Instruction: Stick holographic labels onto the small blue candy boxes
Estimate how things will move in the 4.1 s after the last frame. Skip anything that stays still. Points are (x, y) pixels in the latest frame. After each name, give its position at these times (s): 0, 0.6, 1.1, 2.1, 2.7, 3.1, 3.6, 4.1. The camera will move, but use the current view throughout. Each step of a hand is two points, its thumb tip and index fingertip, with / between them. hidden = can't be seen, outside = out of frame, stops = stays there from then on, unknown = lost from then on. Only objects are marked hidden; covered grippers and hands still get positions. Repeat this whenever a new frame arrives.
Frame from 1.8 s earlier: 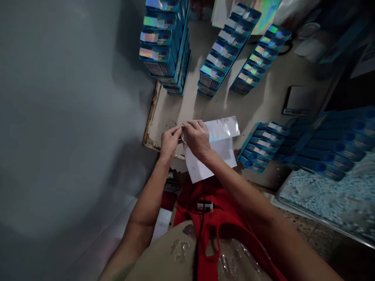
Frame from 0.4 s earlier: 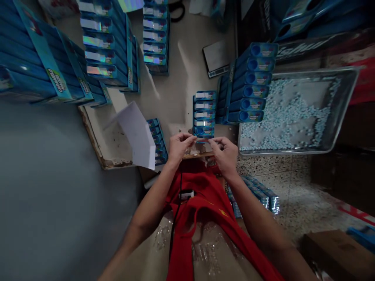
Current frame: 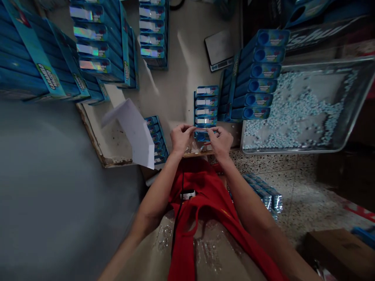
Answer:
holographic label sheet: (134, 131) (134, 131) (134, 131) (134, 131) (134, 131) (136, 150) (143, 143) (151, 140)
pack of blue candy boxes: (206, 113) (206, 113) (206, 113) (204, 113) (191, 74) (186, 63) stops
holographic label: (202, 130) (204, 129) (203, 129) (203, 129) (185, 89) (182, 81) stops
holographic label: hidden hidden (206, 145) (202, 137) (188, 98) (180, 90) stops
left hand: (195, 127)/(194, 129) (192, 127)/(188, 128) (202, 144)/(198, 146) (190, 134)/(187, 131) (75, 125)/(79, 125) (129, 135)/(125, 129) (132, 130)/(130, 125) (127, 123)/(130, 128)
right hand: (208, 128)/(208, 132) (213, 125)/(221, 129) (209, 128)/(216, 135) (210, 134)/(215, 127) (193, 88)/(195, 82) (171, 110)/(177, 105) (130, 116)/(129, 112) (143, 113)/(141, 108)

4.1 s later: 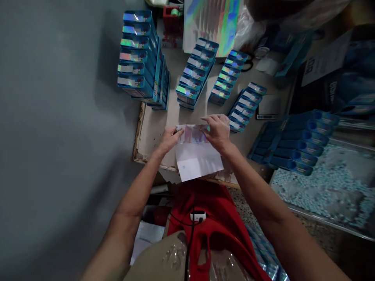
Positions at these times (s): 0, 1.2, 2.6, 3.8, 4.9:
holographic label sheet: (199, 151) (217, 147) (217, 136) stops
stack of blue candy boxes: (305, 142) (305, 142) (305, 142) (305, 142) (291, 122)
holographic label: hidden (283, 144) (314, 108) (325, 106) (304, 92)
holographic label: hidden hidden hidden (308, 115) (297, 104)
left hand: (185, 130)/(183, 135) (216, 128)/(209, 120) (292, 109)/(283, 108) (315, 107)/(304, 114) unknown
right hand: (200, 128)/(198, 123) (300, 147)/(292, 150) (350, 99)/(344, 112) (331, 111)/(339, 113) (309, 119)/(309, 109)

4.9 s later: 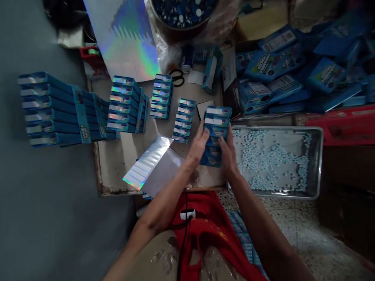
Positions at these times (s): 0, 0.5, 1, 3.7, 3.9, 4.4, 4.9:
holographic label sheet: (154, 167) (154, 167) (151, 182) (166, 168) stops
stack of blue candy boxes: (215, 136) (186, 115) stops
holographic label: (215, 111) (186, 92) stops
holographic label: (214, 121) (185, 101) stops
right hand: (219, 136)/(224, 123) (190, 125)/(196, 113) (140, 163)/(136, 161) unknown

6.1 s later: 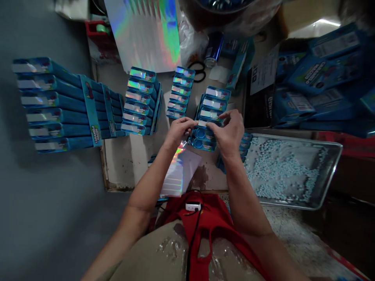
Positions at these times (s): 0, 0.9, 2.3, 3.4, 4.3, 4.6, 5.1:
holographic label sheet: (178, 172) (173, 176) (175, 181) stops
holographic label: hidden hidden (198, 155) (204, 134) stops
holographic label: hidden hidden (207, 176) hidden (201, 144) (199, 143) (203, 142)
left hand: (199, 122)/(193, 126) (164, 168)/(164, 168) (194, 154)/(187, 156) (193, 132)/(186, 131) (195, 141)/(189, 145) (194, 140)/(189, 144) (171, 153)/(163, 145)
right hand: (210, 124)/(219, 120) (173, 167)/(166, 163) (205, 157)/(204, 158) (215, 132)/(222, 135) (207, 143)/(219, 139) (205, 141)/(216, 141) (209, 145)/(220, 141)

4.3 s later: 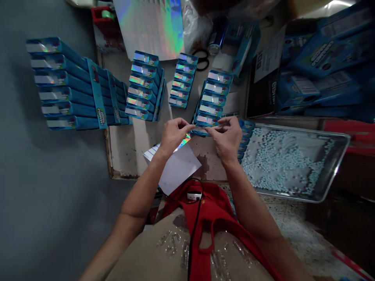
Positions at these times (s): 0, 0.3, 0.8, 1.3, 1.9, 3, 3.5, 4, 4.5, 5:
holographic label sheet: (175, 165) (175, 165) (176, 162) (176, 169) (169, 171) (177, 155) stops
holographic label: hidden hidden hidden hidden hidden (240, 137) (238, 120) (238, 121) (245, 123) (245, 123)
holographic label: hidden hidden hidden hidden hidden (247, 153) (247, 146) (247, 140) (247, 134) (238, 127)
left hand: (195, 125)/(189, 130) (194, 125)/(189, 130) (172, 140)/(164, 132) unknown
right hand: (206, 127)/(219, 123) (205, 126)/(215, 125) (209, 130)/(220, 126) (184, 154)/(177, 152) (179, 154)/(170, 148) (251, 135)/(247, 139) (249, 120)/(245, 123) (249, 120)/(254, 124) (256, 122)/(258, 127) (248, 127)/(255, 126)

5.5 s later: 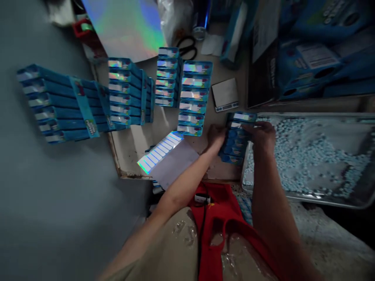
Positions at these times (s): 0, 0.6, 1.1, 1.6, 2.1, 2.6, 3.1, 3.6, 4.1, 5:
holographic label sheet: (168, 158) (170, 161) (160, 182) (161, 169) (162, 157) stops
holographic label: hidden hidden hidden (180, 165) (216, 159) (233, 137) (231, 131) (237, 133) stops
holographic label: hidden hidden hidden hidden hidden hidden hidden (241, 150) (230, 147) (234, 144)
left hand: (228, 130)/(227, 133) (173, 139)/(167, 141) (166, 162)/(164, 162) (158, 149)/(160, 143) (212, 156)/(207, 156) (225, 134)/(226, 132) (223, 128)/(226, 127) (226, 136)/(223, 135) (227, 146)/(221, 150) (207, 152)/(206, 153)
right hand: (245, 123)/(257, 124) (203, 157)/(202, 156) (170, 154)/(164, 147) (185, 168)/(186, 167) (223, 163)/(222, 164) (244, 137)/(242, 140) (240, 130)/(241, 135) (250, 130)/(256, 137) (239, 142)/(249, 141) (245, 147)/(253, 150)

